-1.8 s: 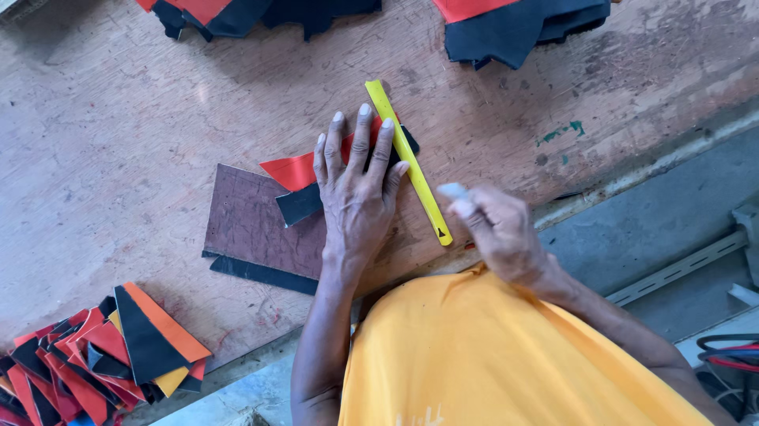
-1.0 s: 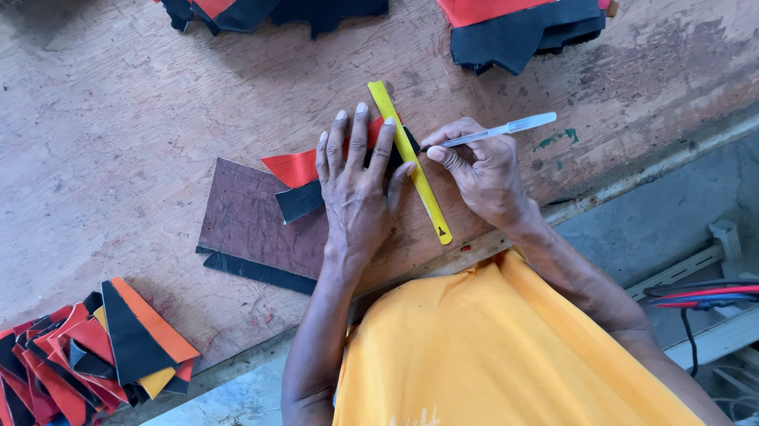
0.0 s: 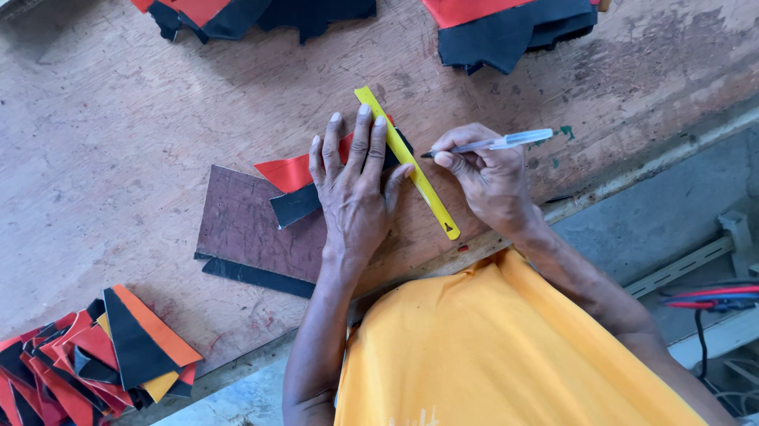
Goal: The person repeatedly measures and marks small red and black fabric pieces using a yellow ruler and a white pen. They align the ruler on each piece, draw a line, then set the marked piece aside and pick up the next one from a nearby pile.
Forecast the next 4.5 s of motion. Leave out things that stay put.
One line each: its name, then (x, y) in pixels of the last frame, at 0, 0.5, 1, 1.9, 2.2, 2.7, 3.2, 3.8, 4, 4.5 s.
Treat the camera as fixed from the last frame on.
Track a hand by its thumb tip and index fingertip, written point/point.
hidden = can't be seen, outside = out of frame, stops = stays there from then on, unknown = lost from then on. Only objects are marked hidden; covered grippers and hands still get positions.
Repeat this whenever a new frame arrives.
yellow ruler: (407, 163) (406, 163) (402, 161) (405, 159) (406, 161) (406, 158) (462, 126) (462, 131) (458, 136) (468, 116)
white pen: (489, 144) (477, 136) (457, 120) (446, 94) (460, 114) (417, 161) (491, 117) (487, 168) (487, 160) (483, 164)
long red and black fabric piece: (332, 170) (330, 170) (326, 169) (328, 167) (329, 168) (331, 169) (345, 171) (335, 139) (334, 144) (310, 162)
brown rectangular leather panel: (263, 230) (263, 230) (263, 230) (263, 230) (263, 230) (263, 230) (263, 230) (263, 230) (263, 230) (283, 225)
left hand: (409, 165)/(377, 118) (410, 168)/(378, 116) (410, 167)/(374, 116) (411, 168)/(377, 117) (412, 169)/(377, 117) (394, 156)/(363, 109) (390, 160)/(356, 131) (315, 138)/(302, 129) (314, 144)/(295, 125) (314, 177)/(259, 161)
right hand: (436, 155)/(440, 148) (426, 150)/(429, 144) (413, 134)/(416, 127) (398, 108)/(402, 102) (408, 125)/(414, 120) (430, 209)/(447, 172) (513, 150)/(523, 140) (501, 176)/(512, 165) (497, 175)/(510, 166) (491, 172)/(506, 173)

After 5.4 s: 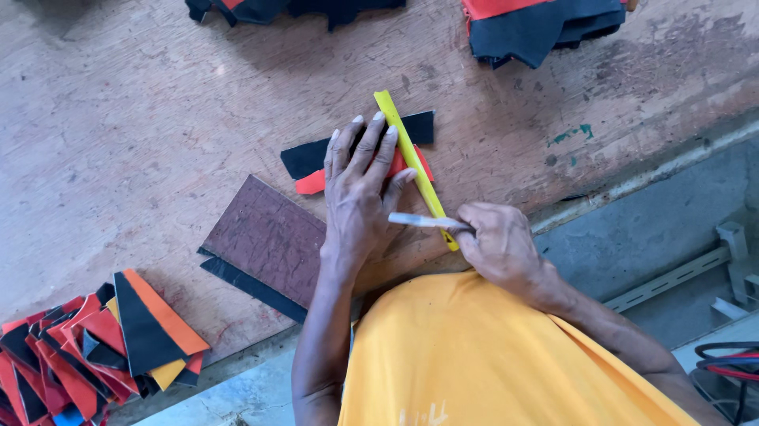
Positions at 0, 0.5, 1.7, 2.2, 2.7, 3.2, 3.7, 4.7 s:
white pen: (431, 222) (428, 234) (423, 234) (425, 236) (425, 238) (424, 237) (523, 155) (496, 175)
left hand: (412, 172)/(391, 128) (414, 172)/(399, 132) (414, 170)/(409, 128) (417, 174)/(405, 124) (420, 176)/(393, 115) (417, 177)/(415, 129) (417, 175)/(409, 127) (409, 169)/(409, 127)
right hand: (452, 226)/(461, 229) (438, 253)/(440, 192) (432, 262)/(436, 196) (435, 262)/(438, 196) (436, 261)/(437, 198) (436, 259)/(437, 195) (470, 175)/(463, 167) (445, 184)/(449, 177)

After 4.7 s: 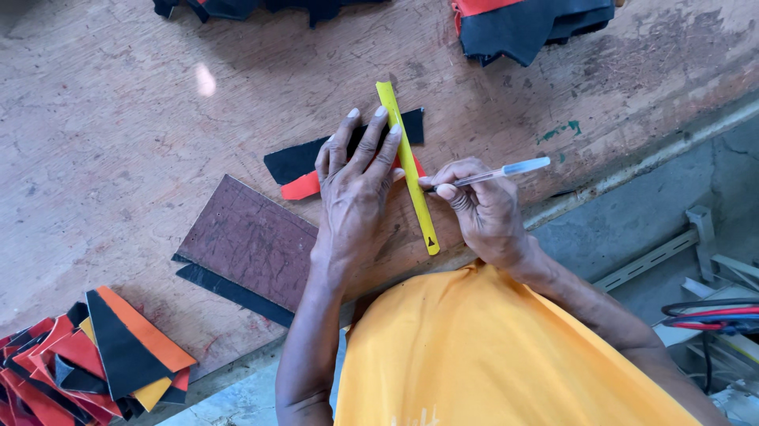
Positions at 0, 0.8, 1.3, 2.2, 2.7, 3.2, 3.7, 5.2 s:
yellow ruler: (408, 168) (411, 168) (410, 173) (394, 169) (393, 168) (393, 168) (395, 168) (448, 99)
white pen: (489, 176) (488, 175) (484, 184) (468, 153) (474, 131) (472, 117) (462, 109) (471, 111)
left hand: (398, 171)/(397, 127) (407, 171)/(400, 130) (412, 171)/(397, 119) (407, 165)/(389, 120) (405, 164)/(388, 116) (405, 166)/(388, 118) (405, 166)/(388, 118) (307, 178)/(268, 171)
right hand: (437, 186)/(441, 179) (437, 185)/(440, 179) (434, 191)/(440, 181) (420, 153)/(421, 142) (418, 140)/(423, 131) (416, 118)/(419, 110) (414, 115)/(415, 110) (465, 140)/(486, 110)

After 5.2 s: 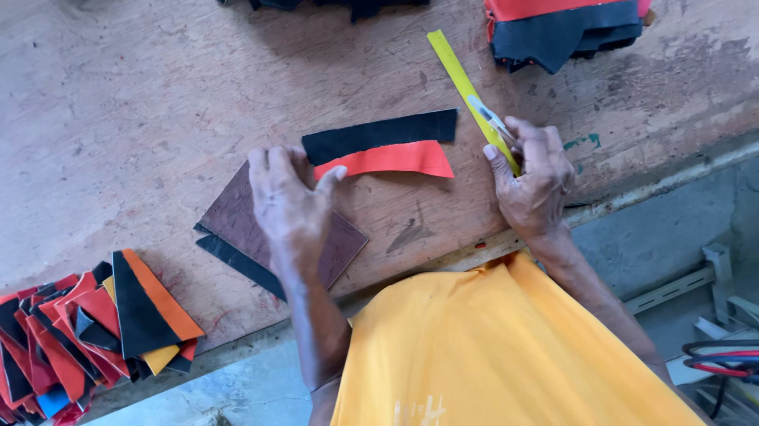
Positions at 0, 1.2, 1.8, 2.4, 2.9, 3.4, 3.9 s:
yellow ruler: (477, 104) (493, 170) (509, 175) (509, 175) (509, 175) (511, 186) (508, 192)
white pen: (496, 123) (476, 187) (656, 212) (591, 102) (503, 168) (505, 214) (501, 219)
long red and black fabric piece: (382, 146) (626, 44) (623, 58) (539, 81) (552, 95) (555, 86) (555, 86)
stack of long red and black fabric pieces: (563, 24) (563, 24) (563, 24) (537, 19) (551, 32) (567, 19) (567, 19)
left hand: (337, 173)/(302, 163) (696, 7)/outside (509, 92)/outside (506, 89)/outside (510, 84)/outside (432, 142)/(435, 105) outside
right hand: (488, 150)/(510, 122) (478, 198)/(493, 161) (653, 148)/(628, 130) (580, 86)/(651, 24) (524, 140)/(529, 101) (513, 204)/(526, 189) (517, 200)/(528, 190)

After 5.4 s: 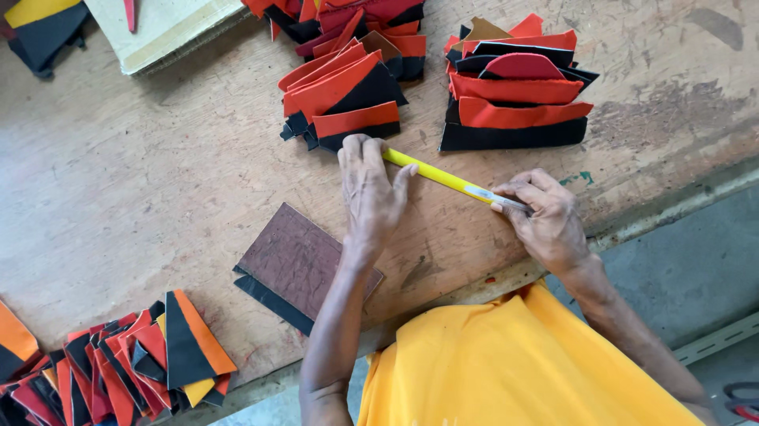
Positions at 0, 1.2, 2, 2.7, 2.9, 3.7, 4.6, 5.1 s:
yellow ruler: (453, 182) (467, 132) (462, 138) (459, 135) (440, 153) (419, 188) stops
white pen: (498, 199) (512, 209) (505, 220) (505, 221) (489, 228) (449, 262) (446, 267) (497, 200)
small red and black fabric piece: (357, 125) (359, 127) (362, 137) (395, 191) (394, 190) (386, 191) (388, 192) (385, 197)
left hand: (411, 168)/(385, 148) (348, 138)/(322, 144) (360, 147)/(347, 131) (399, 186)/(380, 159) (396, 200)/(391, 168) (410, 204)/(403, 176) stops
right hand: (498, 207)/(496, 187) (484, 208)/(494, 191) (483, 215)/(496, 196) (479, 214)/(492, 195) (473, 225)/(483, 204) (453, 257)/(451, 216) (449, 260)/(448, 217) (474, 218)/(463, 216)

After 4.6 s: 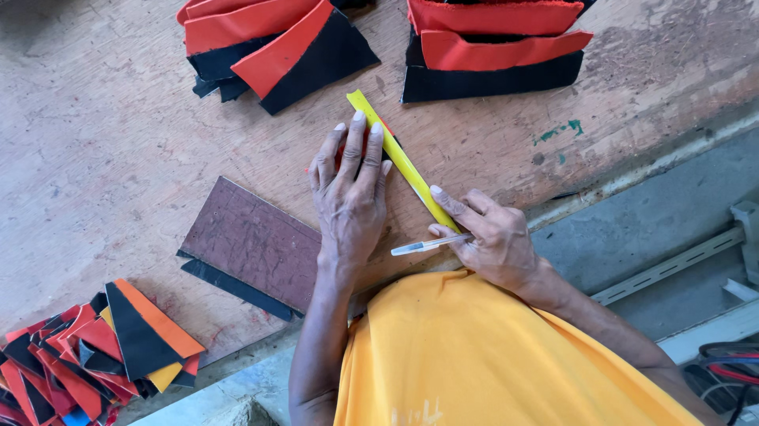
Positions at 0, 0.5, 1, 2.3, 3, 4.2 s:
yellow ruler: (406, 163) (405, 164) (402, 167) (400, 171) (400, 169) (423, 175)
white pen: (432, 244) (499, 172) (481, 128) (457, 126) (444, 108) (440, 193)
left hand: (386, 166)/(375, 128) (390, 165)/(374, 127) (397, 168)/(371, 128) (397, 170)/(371, 132) (396, 171)/(372, 131) (348, 199)/(305, 188)
right hand: (433, 232)/(435, 186) (470, 196)/(454, 187) (420, 145)/(423, 139) (404, 143)/(406, 139) (390, 127)/(393, 124) (454, 211)/(462, 194)

